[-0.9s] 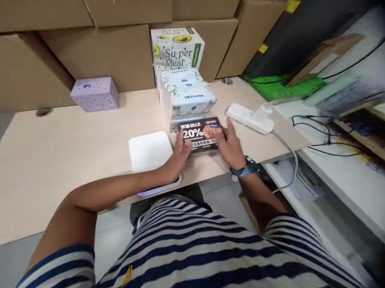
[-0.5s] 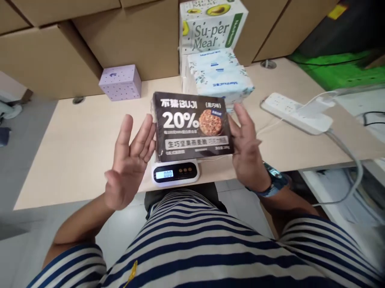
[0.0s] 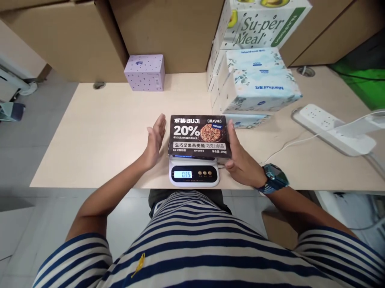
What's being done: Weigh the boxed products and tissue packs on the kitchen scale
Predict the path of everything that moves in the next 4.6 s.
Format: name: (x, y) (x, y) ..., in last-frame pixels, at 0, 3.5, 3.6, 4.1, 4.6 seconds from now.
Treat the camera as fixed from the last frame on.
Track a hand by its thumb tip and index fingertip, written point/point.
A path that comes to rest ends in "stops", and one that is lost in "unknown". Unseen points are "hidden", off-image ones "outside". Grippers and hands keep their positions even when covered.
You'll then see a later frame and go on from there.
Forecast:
left hand: (144, 124)/(165, 111) (151, 132)/(160, 113) (151, 128)/(161, 114) (151, 128)/(161, 113) (153, 135)/(161, 112)

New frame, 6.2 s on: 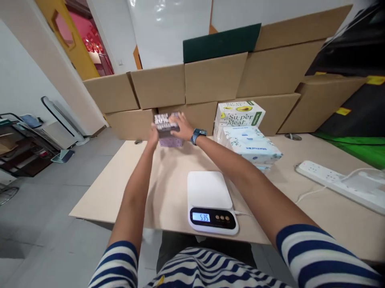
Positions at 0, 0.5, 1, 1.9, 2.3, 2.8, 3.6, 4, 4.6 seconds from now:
black BUJI snack box: (167, 124) (168, 132) (170, 131) (174, 128) stops
Manhua floral tissue pack: (256, 150) (256, 150) (256, 150) (252, 151) (215, 180) stops
left hand: (161, 116)/(159, 112) (170, 149)/(163, 145) (170, 150)/(162, 144) (240, 156)/(234, 141) (181, 185)/(197, 176) (148, 175)/(169, 176) (140, 176)/(161, 175) (149, 176)/(169, 173) (148, 180)/(167, 175)
right hand: (172, 133)/(173, 116) (172, 136)/(172, 129) (169, 136)/(172, 129) (275, 159)/(282, 145) (235, 217)/(241, 178) (254, 213)/(269, 181) (272, 205)/(288, 181) (271, 204)/(284, 180) (272, 205)/(280, 181)

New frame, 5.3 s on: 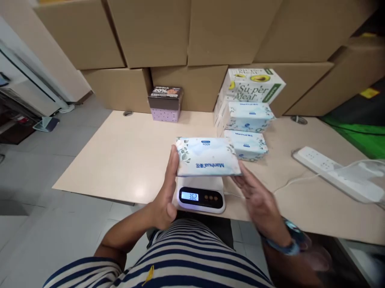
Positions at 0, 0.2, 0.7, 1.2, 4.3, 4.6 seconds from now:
Manhua floral tissue pack: (207, 157) (181, 133) (160, 126) (159, 123) (166, 117) (166, 117)
left hand: (173, 213)/(178, 152) (152, 172)/(153, 126) (148, 135)/(142, 124) (148, 138)/(147, 131) (155, 106)/(136, 95) (237, 130)/(212, 117)
right hand: (246, 193)/(237, 158) (209, 160)/(213, 125) (166, 131)/(171, 126) (166, 127)/(170, 117) (194, 151)/(193, 129) unknown

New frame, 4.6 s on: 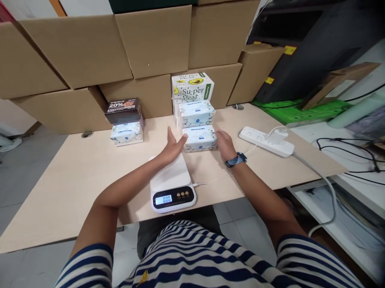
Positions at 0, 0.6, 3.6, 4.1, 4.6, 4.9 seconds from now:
Manhua floral tissue pack: (200, 138) (172, 164) (177, 161) (168, 158) (121, 127) (123, 127)
left hand: (188, 132)/(169, 124) (142, 169)/(148, 159) unknown

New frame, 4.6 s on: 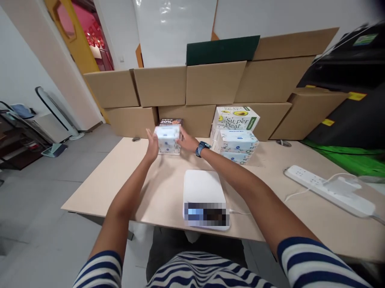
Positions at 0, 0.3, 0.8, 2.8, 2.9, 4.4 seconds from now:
Manhua floral tissue pack: (237, 142) (237, 142) (237, 142) (220, 152) (211, 173) (210, 177)
left hand: (153, 130)/(146, 125) (162, 138)/(157, 135) (164, 148)/(159, 140) unknown
right hand: (174, 139)/(178, 121) (176, 142)/(179, 129) (177, 147)/(183, 132) (253, 175)/(242, 159) (243, 182)/(232, 174) (232, 215)/(238, 161)

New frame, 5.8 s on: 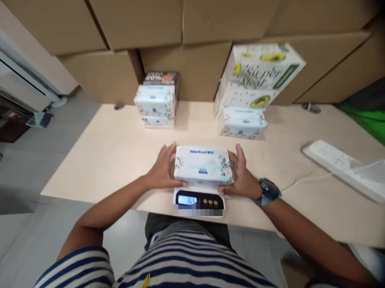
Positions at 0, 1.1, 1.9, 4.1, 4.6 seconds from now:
Manhua floral tissue pack: (203, 166) (152, 135) (161, 132) stops
Manhua floral tissue pack: (242, 122) (242, 122) (260, 112) (208, 161) (208, 160)
left hand: (185, 189)/(177, 141) (147, 146)/(135, 128) (239, 101)/(245, 101) (166, 147)/(184, 144) (162, 143)/(185, 143)
right hand: (215, 194)/(238, 146) (162, 138)/(155, 131) (287, 124)/(277, 105) (222, 191)/(224, 150) (227, 196)/(237, 145)

